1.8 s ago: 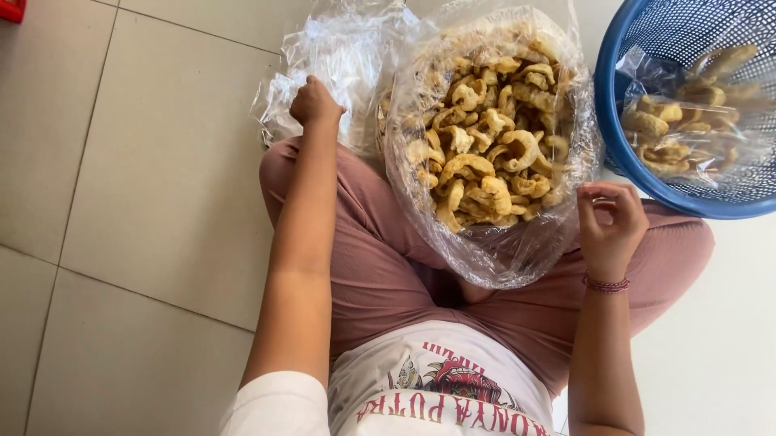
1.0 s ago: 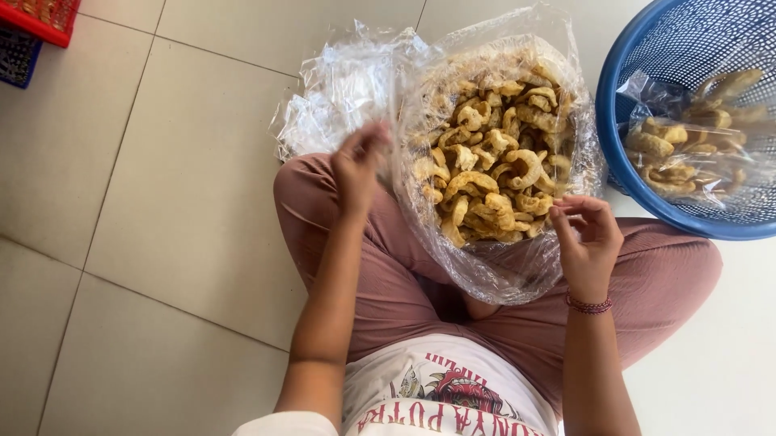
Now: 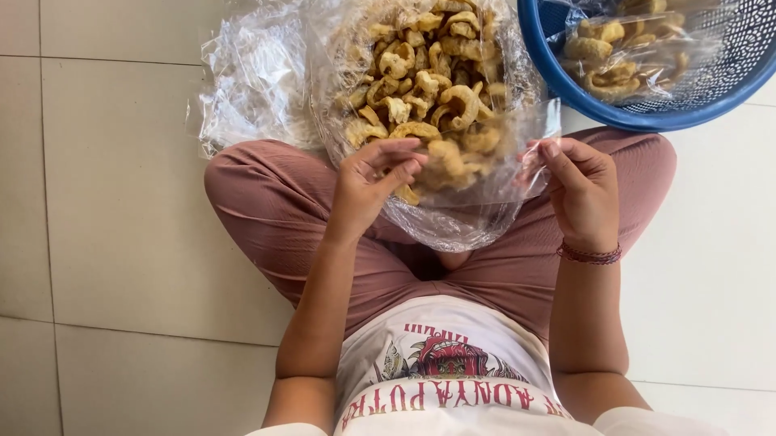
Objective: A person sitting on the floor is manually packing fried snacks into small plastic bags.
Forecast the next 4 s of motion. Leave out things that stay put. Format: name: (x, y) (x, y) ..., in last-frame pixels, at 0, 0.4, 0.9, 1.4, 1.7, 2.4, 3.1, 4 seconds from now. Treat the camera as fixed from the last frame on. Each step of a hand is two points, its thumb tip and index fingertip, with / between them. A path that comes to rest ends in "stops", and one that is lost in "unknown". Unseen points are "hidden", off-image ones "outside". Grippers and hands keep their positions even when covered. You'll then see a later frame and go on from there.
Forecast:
small clear plastic bag: (485, 157) (466, 169) (485, 178) (474, 156) (440, 173) (414, 126) (419, 130) (427, 168)
left hand: (418, 162)/(416, 139) (444, 166)/(438, 141) (437, 194)/(437, 179) (412, 185)/(407, 170) (433, 181)/(425, 173) (445, 194)/(448, 185) (454, 195)/(454, 191) (455, 195)/(452, 195)
right hand: (549, 145)/(539, 148) (514, 167)/(519, 163) (544, 154)/(550, 153) (531, 140)/(554, 129) (464, 212)/(478, 192) (460, 206)/(466, 191) (453, 208)/(463, 189) (452, 205)/(434, 194)

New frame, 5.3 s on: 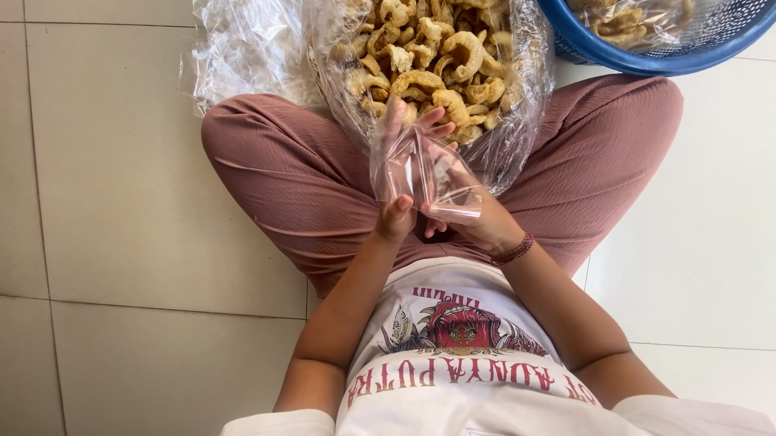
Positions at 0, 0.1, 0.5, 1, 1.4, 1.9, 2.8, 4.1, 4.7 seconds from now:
small clear plastic bag: (422, 172) (418, 171) (389, 153) (360, 126) (359, 123) (397, 147) (435, 152) (350, 145) (358, 137)
thick golden fried snack: (451, 105) (451, 105) (451, 105) (455, 103) (469, 114) (425, 159) (409, 131) (330, 127) (335, 115)
curled golden fried snack: hidden hidden hidden hidden hidden hidden hidden (465, 110) (470, 153)
left hand: (410, 206)/(393, 98) (410, 205)/(391, 104) (391, 153)/(381, 106) (338, 117)/(367, 88) (334, 114)/(365, 85) (367, 120)/(402, 97) (436, 148)/(450, 115) (323, 135)/(327, 108) (327, 113)/(336, 103)
right hand: (424, 204)/(419, 149) (412, 211)/(422, 160) (408, 206)/(403, 178) (457, 122)/(469, 100) (475, 132)/(483, 110) (445, 178)/(454, 162) (448, 152)/(447, 135) (453, 120)/(450, 90) (490, 171)/(503, 141)

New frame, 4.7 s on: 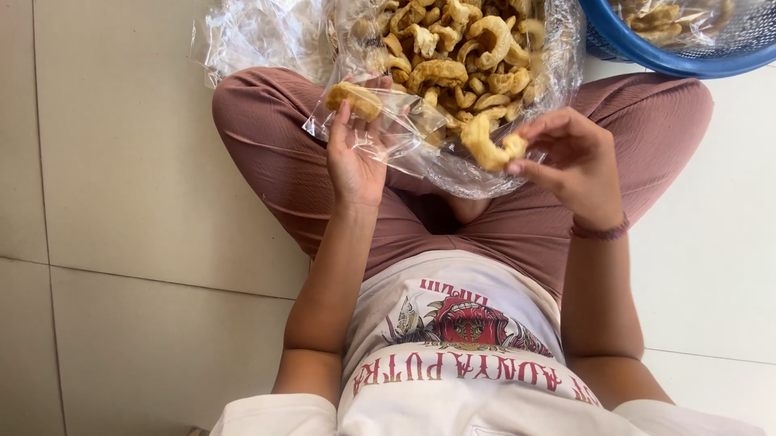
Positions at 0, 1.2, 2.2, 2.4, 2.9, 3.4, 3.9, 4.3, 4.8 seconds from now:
small clear plastic bag: (373, 124) (402, 115) (418, 113) (419, 106) (430, 113) (426, 117) (438, 115) (437, 122) (453, 119)
thick golden fried snack: (354, 99) (386, 98) (406, 100) (398, 89) (407, 89) (398, 102) (415, 92) (408, 98) (423, 99)
curled golden fried snack: (489, 148) (471, 158) (453, 155) (445, 145) (456, 123) (444, 133) (460, 125) (452, 143) (466, 139)
left hand: (343, 97)/(353, 87) (387, 109)/(396, 75) (424, 120)/(415, 95) (424, 112)/(416, 74) (434, 121)/(441, 85) (402, 114)/(431, 78) (430, 121)/(441, 108) (416, 126)/(409, 109) (400, 109)/(424, 101)
right hand: (507, 167)/(524, 137) (512, 166)/(512, 143) (482, 162)/(503, 152) (466, 159)/(485, 149) (471, 153)/(477, 131) (479, 152)/(471, 146) (477, 164)/(474, 145) (497, 150)/(487, 147) (509, 138)/(513, 135)

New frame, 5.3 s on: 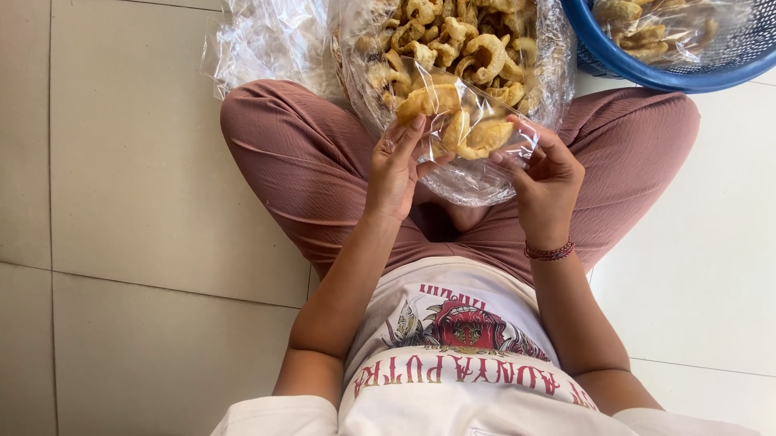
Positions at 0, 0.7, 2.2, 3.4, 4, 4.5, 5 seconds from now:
small clear plastic bag: (461, 124) (463, 133) (457, 126) outside (677, 4) outside outside
thick golden fried snack: (429, 102) (435, 104) (419, 98) outside outside outside outside
curled golden fried snack: (473, 138) (455, 151) (441, 116) outside (653, 11) outside outside
left hand: (418, 123)/(419, 113) (415, 121)/(422, 110) (449, 147)/(433, 116) (438, 108)/(435, 84) (324, 67)/(316, 51) (302, 46)/(280, 9) outside/(273, 23)
right hand: (492, 153)/(517, 120) (483, 184)/(492, 153) (463, 175)/(468, 166) (694, 2)/outside outside outside outside

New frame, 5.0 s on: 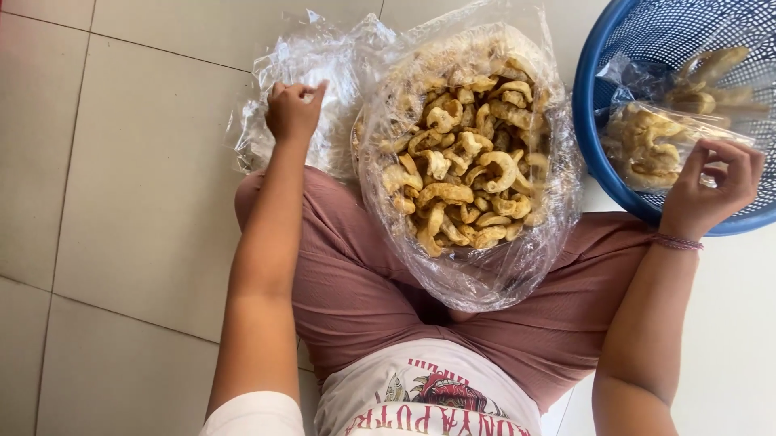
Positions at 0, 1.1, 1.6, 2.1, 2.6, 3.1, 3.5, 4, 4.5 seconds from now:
small clear plastic bag: (303, 91) (379, 174) (419, 296) (425, 313) (423, 282) (440, 241) (428, 234) (404, 204) (374, 196)
left hand: (325, 82)/(313, 100) (381, 143)/(365, 163) (445, 244)/(429, 245) (450, 286)/(442, 268) (441, 242)/(448, 229) (421, 302)/(428, 170) (411, 247)/(444, 170) (405, 214)/(424, 166) (348, 182)/(377, 148)
right hand: (706, 139)/(702, 145) (520, 161)/(531, 151) (454, 266)/(469, 257) (465, 307)/(470, 303) (457, 277)/(453, 277) (467, 255)/(447, 231) (493, 244)/(449, 222) (483, 259)/(429, 228) (481, 222)/(487, 209)

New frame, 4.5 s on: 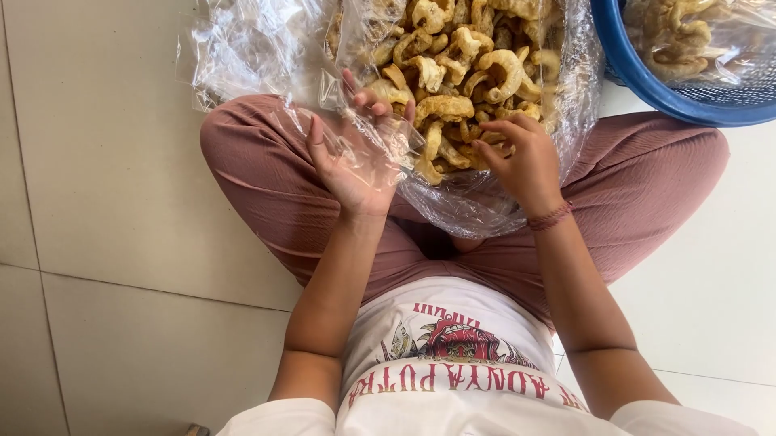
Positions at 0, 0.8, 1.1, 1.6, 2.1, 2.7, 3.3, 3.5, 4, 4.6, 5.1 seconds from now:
small clear plastic bag: (352, 131) (361, 132) (381, 126) (392, 131) (363, 122) (353, 125) (384, 131) (405, 135) (417, 128) (445, 129) (461, 124)
thin curved fried snack: (495, 148) (486, 139) (470, 180) (426, 146) (385, 131) (371, 133) (405, 136) (404, 122) (396, 130) (413, 112) (427, 98)
flat yellow fried snack: hidden hidden hidden hidden (432, 167) (434, 164) (444, 178) (426, 169) (428, 157) (434, 153) (452, 143)
left hand: (318, 118)/(345, 71) (323, 114)/(354, 68) (347, 110)/(380, 71) (376, 119)/(407, 75) (337, 118)/(364, 74) (320, 115)/(345, 71) (370, 122)/(397, 78) (390, 128)/(415, 80) (419, 136)/(436, 87) (452, 156)/(465, 116) (468, 160)/(445, 118)
right hand: (476, 146)/(482, 130) (505, 144)/(499, 132) (494, 198)/(497, 175) (445, 167)/(461, 150) (451, 168)/(457, 158) (449, 186)/(454, 177) (477, 202)/(479, 181) (463, 190)/(471, 178) (456, 160)/(477, 161) (476, 164)/(534, 121) (492, 153)/(514, 139)

